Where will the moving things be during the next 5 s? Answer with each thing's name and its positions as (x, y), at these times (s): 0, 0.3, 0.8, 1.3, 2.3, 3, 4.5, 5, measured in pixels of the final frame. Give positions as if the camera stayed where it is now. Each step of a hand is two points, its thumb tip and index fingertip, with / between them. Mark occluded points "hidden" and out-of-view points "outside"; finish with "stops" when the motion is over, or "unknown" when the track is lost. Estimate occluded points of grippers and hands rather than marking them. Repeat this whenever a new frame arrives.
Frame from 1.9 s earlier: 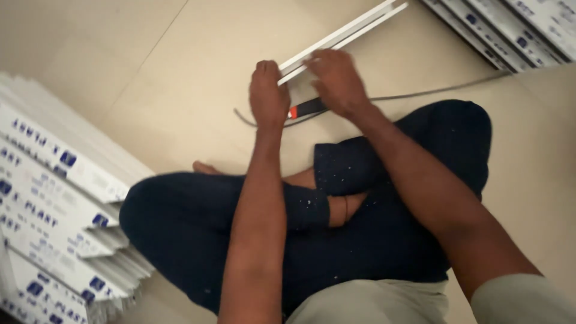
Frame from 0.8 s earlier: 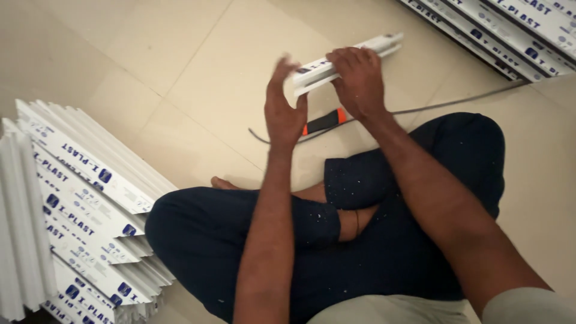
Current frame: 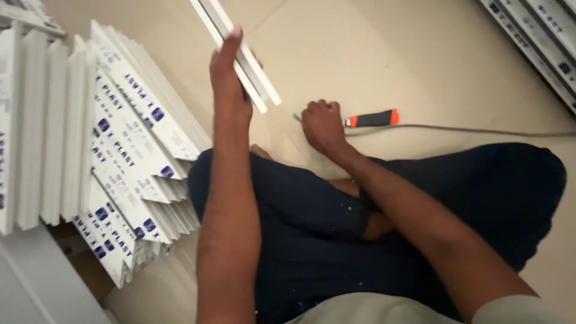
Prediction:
white PVC profile with blue print: (229, 45) (223, 43) (244, 35) (254, 42) (260, 48) (264, 50) (391, 63) (415, 68)
long grey rubber gasket strip: (423, 127) (439, 124) (427, 126) (424, 131) (420, 131) (411, 117) (388, 174) (368, 141)
left hand: (242, 33)/(248, 42) (239, 32)/(252, 36) (261, 34)/(263, 38) (272, 37)/(268, 39) (277, 37)/(256, 38) (278, 36)/(263, 37) (361, 80)/(358, 87) (333, 80)/(341, 86)
right hand: (307, 123)/(311, 122) (356, 84)/(357, 82) (326, 116)/(330, 117) (331, 111)/(334, 110) (330, 113)/(335, 100) (321, 115)/(324, 120) (362, 108)/(384, 75) (394, 77)/(390, 61)

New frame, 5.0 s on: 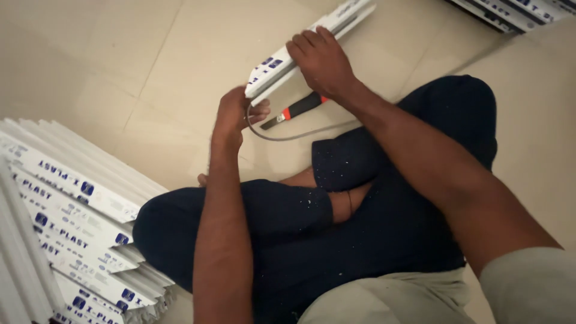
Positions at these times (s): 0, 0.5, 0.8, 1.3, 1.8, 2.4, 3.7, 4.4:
white PVC profile with blue print: (311, 50) (311, 50) (310, 50) (312, 52) (280, 53) (280, 53) (280, 53) (311, 26)
long grey rubber gasket strip: (301, 136) (304, 138) (306, 137) (308, 135) (291, 91) (307, 84) (292, 112) (370, 54)
orange and black utility knife: (298, 108) (298, 108) (298, 108) (298, 108) (298, 108) (304, 117) (221, 98) (298, 84)
left hand: (245, 88)/(258, 88) (253, 103)/(259, 93) (252, 106)/(258, 92) (256, 108)/(264, 95) (249, 100)/(233, 91) (238, 80)/(236, 78) (237, 83)/(236, 83) (267, 72)/(262, 63)
right hand: (301, 60)/(290, 46) (304, 59)/(292, 46) (306, 61)/(293, 47) (314, 63)/(302, 55) (304, 76)/(298, 60) (313, 115)/(302, 109) (252, 86)/(240, 81) (295, 66)/(288, 54)

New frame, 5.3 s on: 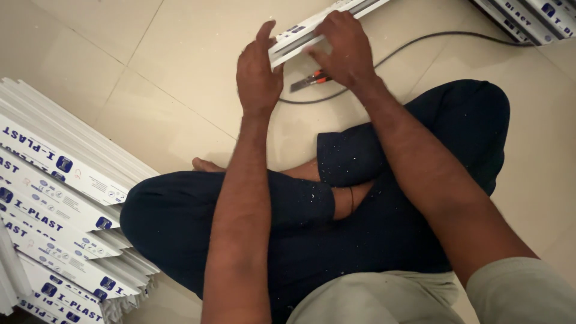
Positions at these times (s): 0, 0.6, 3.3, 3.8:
white PVC profile with blue print: (333, 21) (331, 25) outside hidden
left hand: (280, 61)/(270, 24) (280, 58)/(261, 17) outside (268, 6)/outside
right hand: (307, 50)/(319, 31) (314, 34)/(316, 28) outside (340, 105)/(331, 86)

